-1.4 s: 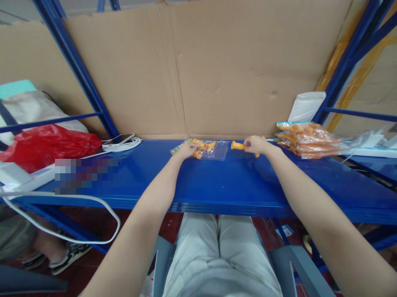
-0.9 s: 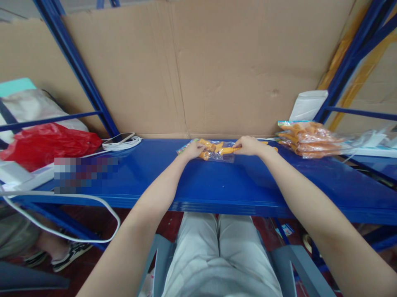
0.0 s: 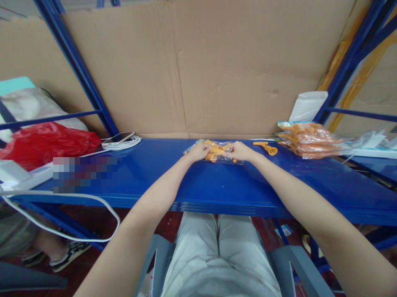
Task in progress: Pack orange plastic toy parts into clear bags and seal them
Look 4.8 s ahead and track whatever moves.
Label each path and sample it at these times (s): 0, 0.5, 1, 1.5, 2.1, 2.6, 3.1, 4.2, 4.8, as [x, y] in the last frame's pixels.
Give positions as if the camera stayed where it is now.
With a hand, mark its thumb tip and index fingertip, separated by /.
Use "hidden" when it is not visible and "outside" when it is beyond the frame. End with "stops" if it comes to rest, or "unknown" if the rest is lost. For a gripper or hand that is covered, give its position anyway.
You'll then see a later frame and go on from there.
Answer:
clear plastic bag of orange toy parts: [213, 152] [213, 152] [213, 152] [212, 151] [210, 150] [208, 149] [203, 149] hidden [210, 150]
orange plastic toy trumpet: [266, 148] [266, 148] [266, 148] [266, 148] [266, 148] [261, 144] [249, 150] [231, 149] [226, 149]
left hand: [210, 147]/[213, 151] [210, 144]/[212, 147] [208, 145]/[210, 148] [210, 146]/[213, 147] [209, 145]/[212, 145] [207, 145]/[211, 146] [202, 144]/[206, 145] unknown
right hand: [223, 155]/[226, 158] [230, 159]/[222, 154] [225, 158]/[225, 162] [229, 159]/[222, 161] [229, 159]/[218, 159] [261, 143]/[265, 142] [253, 147]/[251, 141] [240, 149]/[238, 149] [235, 150]/[235, 151]

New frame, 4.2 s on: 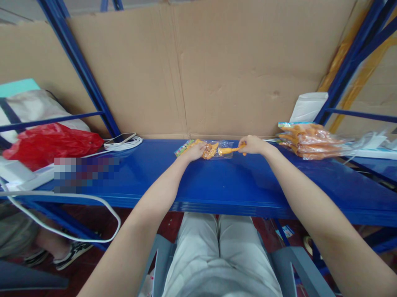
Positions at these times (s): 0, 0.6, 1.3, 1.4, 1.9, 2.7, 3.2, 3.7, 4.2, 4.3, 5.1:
clear plastic bag of orange toy parts: hidden [211, 151] [214, 151] [213, 151] [214, 151] [214, 152] [211, 152] [214, 161] [217, 163] stops
right hand: [241, 150]/[239, 150] [236, 150]/[236, 151] [224, 153]/[224, 151] [223, 155]/[222, 150] [225, 154]/[226, 150] [228, 149]/[225, 151] [225, 151]/[225, 153] [233, 148]/[235, 150] stops

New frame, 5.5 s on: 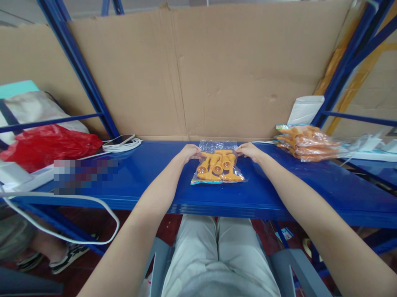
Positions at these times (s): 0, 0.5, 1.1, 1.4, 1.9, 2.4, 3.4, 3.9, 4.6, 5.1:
left hand: [201, 151]/[201, 150] [203, 150]/[202, 148] [205, 150]/[201, 147] [199, 153]/[200, 151] [197, 153]/[202, 155] [202, 148]/[202, 154] [215, 154]/[222, 157] [221, 155]/[222, 156] [221, 150]/[220, 152] [222, 150]/[209, 156]
right hand: [235, 150]/[236, 151] [234, 150]/[234, 151] [235, 149]/[233, 148] [235, 150]/[235, 149] [237, 151]/[233, 154] [233, 148]/[233, 153] [229, 155]/[218, 159] [222, 153]/[221, 158] [223, 150]/[221, 150] [225, 149]/[224, 153]

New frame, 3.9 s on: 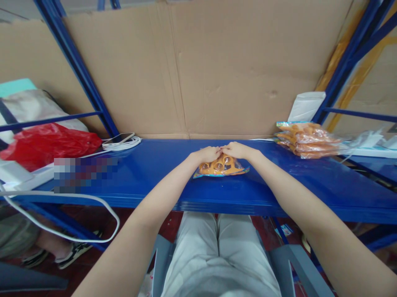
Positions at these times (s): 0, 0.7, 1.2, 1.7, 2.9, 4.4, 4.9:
clear plastic bag of orange toy parts: [221, 165] [223, 161] [222, 161] [221, 161] [220, 170] [299, 111] [300, 118]
left hand: [221, 153]/[222, 154] [221, 147]/[220, 149] [222, 147]/[209, 153] [220, 150]/[216, 155] [224, 158]/[225, 155] [205, 139]/[201, 137] [207, 144]/[204, 139]
right hand: [222, 151]/[221, 156] [223, 148]/[221, 148] [225, 147]/[224, 151] [230, 144]/[229, 149] [221, 153]/[226, 159] [320, 114]/[327, 108] unknown

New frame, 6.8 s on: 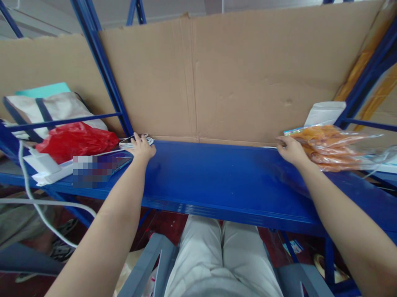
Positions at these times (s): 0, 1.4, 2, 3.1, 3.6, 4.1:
clear plastic bag of orange toy parts: [318, 134] [318, 134] [320, 133] [319, 134] [313, 139] [269, 139]
left hand: [155, 144]/[144, 133] [219, 150]/[221, 154] [220, 151]/[222, 154] [220, 151]/[222, 155] [221, 152]/[222, 155] [223, 146]/[222, 135]
right hand: [277, 144]/[271, 139] [271, 150]/[266, 152] [301, 133]/[313, 123] [319, 133]/[346, 125] [326, 141]/[351, 125] [285, 133]/[298, 123]

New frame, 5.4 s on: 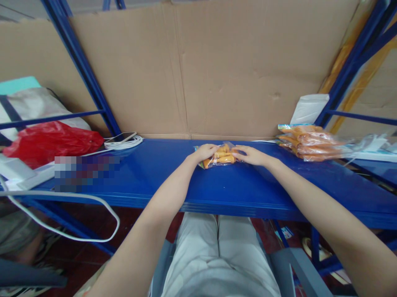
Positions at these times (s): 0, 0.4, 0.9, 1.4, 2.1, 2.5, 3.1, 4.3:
right hand: [232, 154]/[230, 149] [237, 163]/[231, 148] [241, 154]/[235, 150] [241, 149]/[239, 152] [244, 149]/[241, 151] [243, 150]/[242, 150] [247, 148]/[244, 149] [245, 149]/[250, 143]

